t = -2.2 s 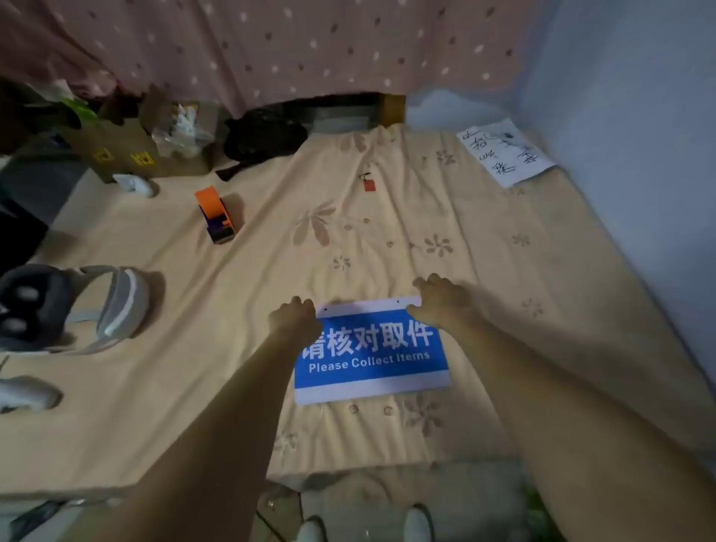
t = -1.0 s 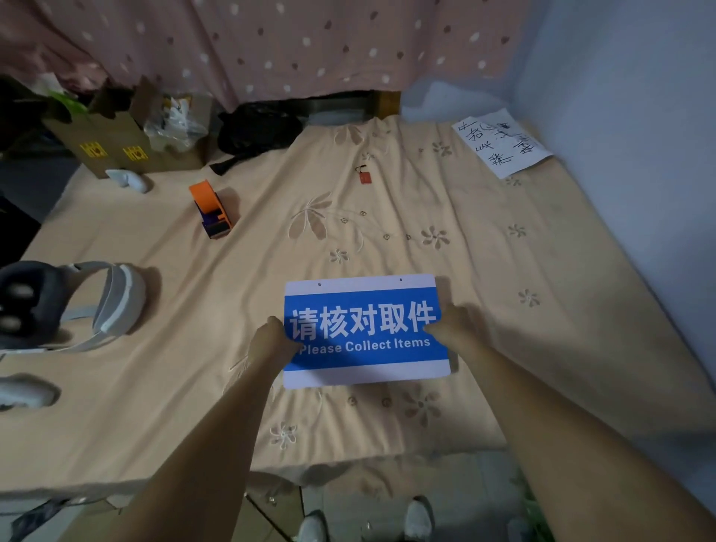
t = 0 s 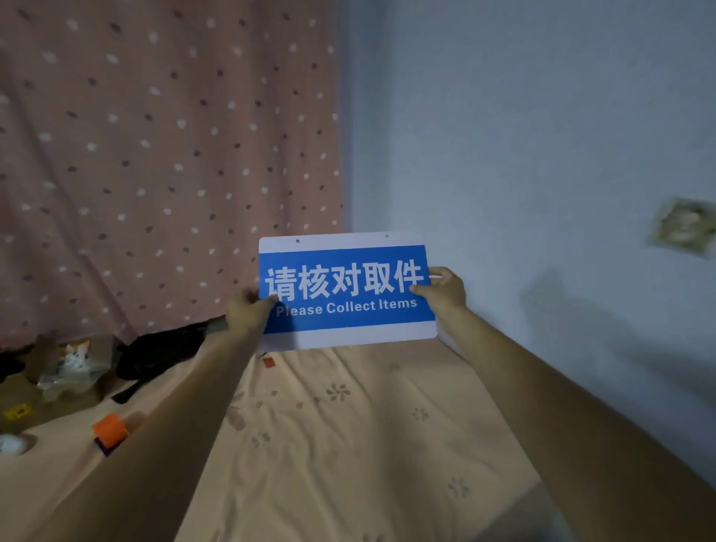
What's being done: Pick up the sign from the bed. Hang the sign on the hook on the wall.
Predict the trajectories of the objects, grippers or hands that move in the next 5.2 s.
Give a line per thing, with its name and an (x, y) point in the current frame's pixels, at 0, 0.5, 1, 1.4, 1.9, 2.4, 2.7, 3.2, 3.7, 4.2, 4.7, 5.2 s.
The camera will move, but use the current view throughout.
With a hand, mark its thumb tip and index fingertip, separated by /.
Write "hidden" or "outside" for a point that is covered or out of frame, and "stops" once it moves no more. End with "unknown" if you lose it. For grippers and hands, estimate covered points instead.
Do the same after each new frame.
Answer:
blue and white sign: (347, 291) (458, 245) (682, 163) outside outside outside outside outside outside outside outside outside
left hand: (273, 295)/(265, 298) (376, 240)/(369, 241) (547, 144)/(539, 156) outside outside outside outside outside outside outside outside outside
right hand: (407, 287)/(422, 276) (546, 252)/(566, 237) outside outside outside outside outside outside outside outside outside outside

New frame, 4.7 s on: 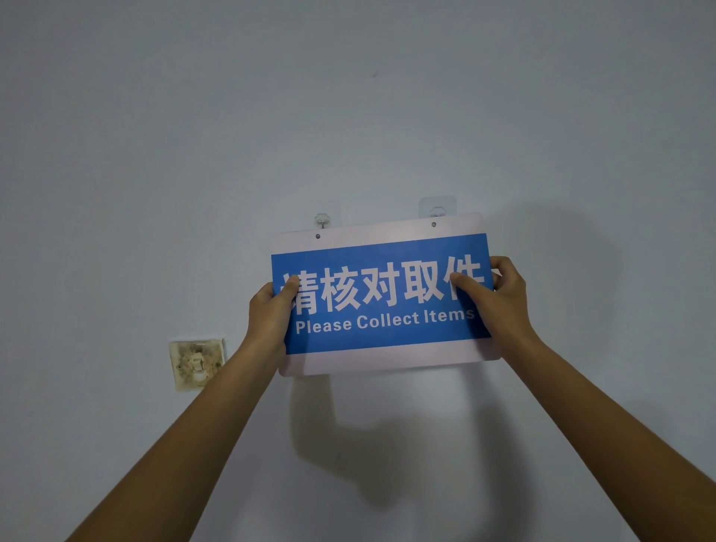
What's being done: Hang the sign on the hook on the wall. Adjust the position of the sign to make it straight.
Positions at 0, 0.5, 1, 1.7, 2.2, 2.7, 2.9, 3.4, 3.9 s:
left hand: (294, 273)/(299, 284) (291, 274)/(295, 285) (299, 286)/(305, 298) (299, 271)/(302, 284) (299, 274)/(303, 288) (307, 283)/(274, 280) (333, 257)/(316, 241) (418, 229)/(414, 222) (416, 225)/(412, 217)
right hand: (455, 271)/(476, 267) (451, 272)/(472, 266) (457, 281)/(478, 276) (458, 274)/(481, 271) (457, 281)/(478, 276) (458, 282)/(481, 274) (459, 278)/(482, 270) (460, 275)/(479, 267) (460, 235)/(475, 226)

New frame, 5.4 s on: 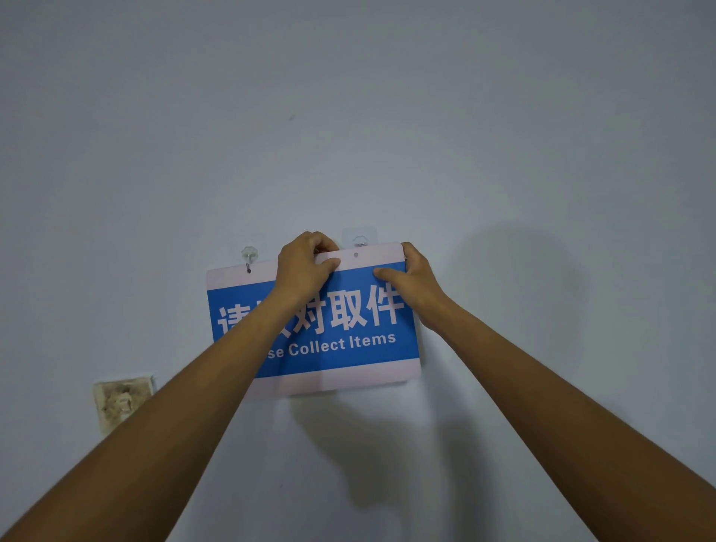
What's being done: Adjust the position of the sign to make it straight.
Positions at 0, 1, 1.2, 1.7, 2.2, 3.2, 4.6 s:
left hand: (335, 256)/(333, 249) (344, 257)/(341, 252) (344, 258)/(341, 255) (344, 252)/(341, 249) (344, 259)/(341, 256) (346, 253)/(343, 250) (340, 281)/(339, 261)
right hand: (375, 264)/(387, 255) (388, 257)/(392, 257) (386, 262)/(392, 260) (387, 251)/(392, 251) (386, 261)/(391, 261) (390, 255)/(394, 255) (378, 294)/(393, 297)

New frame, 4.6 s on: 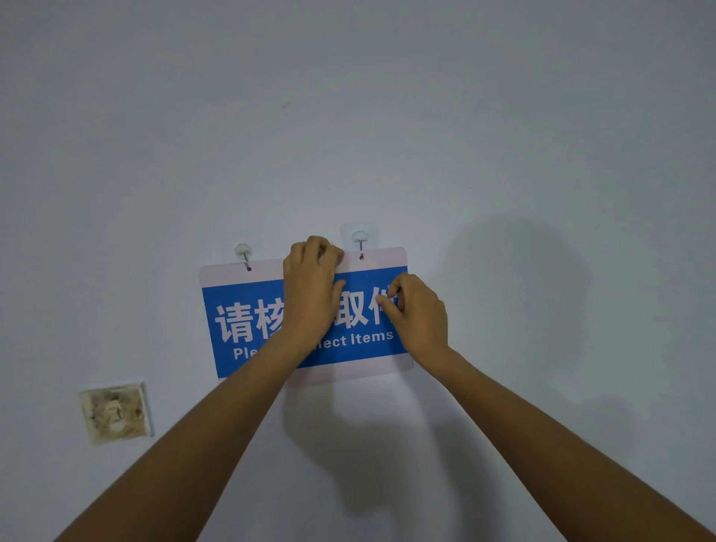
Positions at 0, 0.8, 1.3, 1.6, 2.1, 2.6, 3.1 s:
left hand: (339, 279)/(338, 258) (213, 291)/(198, 313) (222, 314)/(200, 330) (226, 369)/(207, 394) (239, 382)/(215, 388) (255, 384)/(220, 375) (250, 389)/(217, 383)
right hand: (380, 292)/(395, 295) (394, 270)/(416, 288) (396, 292)/(419, 304) (402, 341)/(423, 348) (395, 364)/(415, 348) (383, 366)/(412, 343) (389, 369)/(413, 345)

